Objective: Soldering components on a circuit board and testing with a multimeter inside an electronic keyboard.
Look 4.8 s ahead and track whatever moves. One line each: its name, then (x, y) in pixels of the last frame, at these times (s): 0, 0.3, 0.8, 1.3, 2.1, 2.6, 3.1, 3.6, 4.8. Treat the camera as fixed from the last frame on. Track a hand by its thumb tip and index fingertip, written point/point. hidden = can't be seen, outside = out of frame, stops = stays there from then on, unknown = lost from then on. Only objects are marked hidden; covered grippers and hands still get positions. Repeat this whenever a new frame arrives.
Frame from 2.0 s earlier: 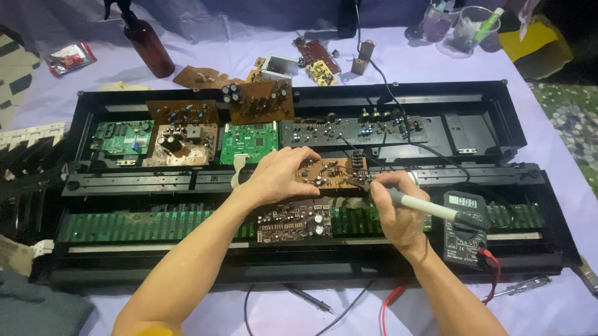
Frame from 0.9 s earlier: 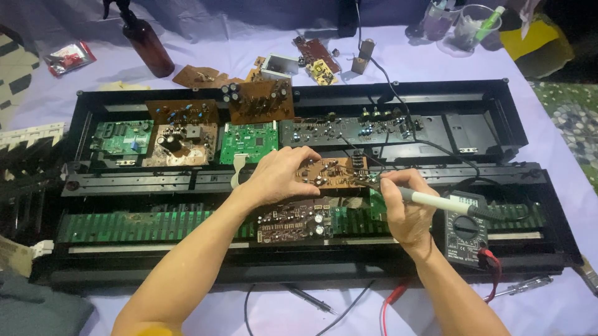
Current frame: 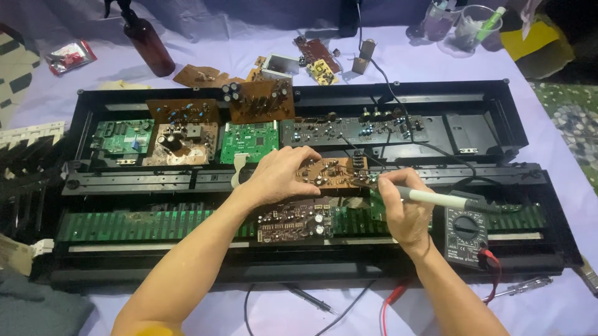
soldering iron with white and grey handle: (419, 195) (420, 193) (412, 194) (415, 186) (403, 190) (415, 189) (412, 189) (406, 189) (399, 189)
left hand: (318, 195)/(316, 160) (318, 195)/(316, 160) (318, 195)/(316, 160) (317, 195)/(316, 160) (317, 196)/(314, 161) (318, 196)/(315, 162) (308, 161)/(305, 143) (284, 243)/(277, 202) (283, 247)/(280, 204)
right hand: (381, 178)/(381, 183) (382, 176)/(381, 182) (373, 178)/(374, 182) (375, 175)/(381, 176) (363, 183)/(369, 180) (376, 177)/(379, 179) (371, 180)/(377, 178) (367, 184)/(370, 186) (361, 189)/(364, 191)

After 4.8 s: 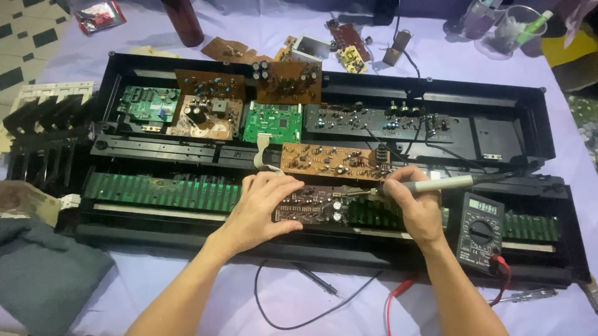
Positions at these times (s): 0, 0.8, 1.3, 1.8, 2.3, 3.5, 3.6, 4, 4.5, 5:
soldering iron with white and grey handle: (422, 187) (425, 183) (423, 183) (422, 178) (423, 182) (409, 185) (409, 185) (426, 181) (417, 187) (417, 188)
right hand: (385, 182)/(386, 184) (386, 181)/(388, 185) (382, 184)/(385, 185) (384, 180)/(384, 183) (385, 181)/(384, 182) (367, 194)/(374, 181) (368, 192)/(373, 182) (386, 181)/(388, 181) (380, 190)/(382, 191) (377, 191)/(381, 192)

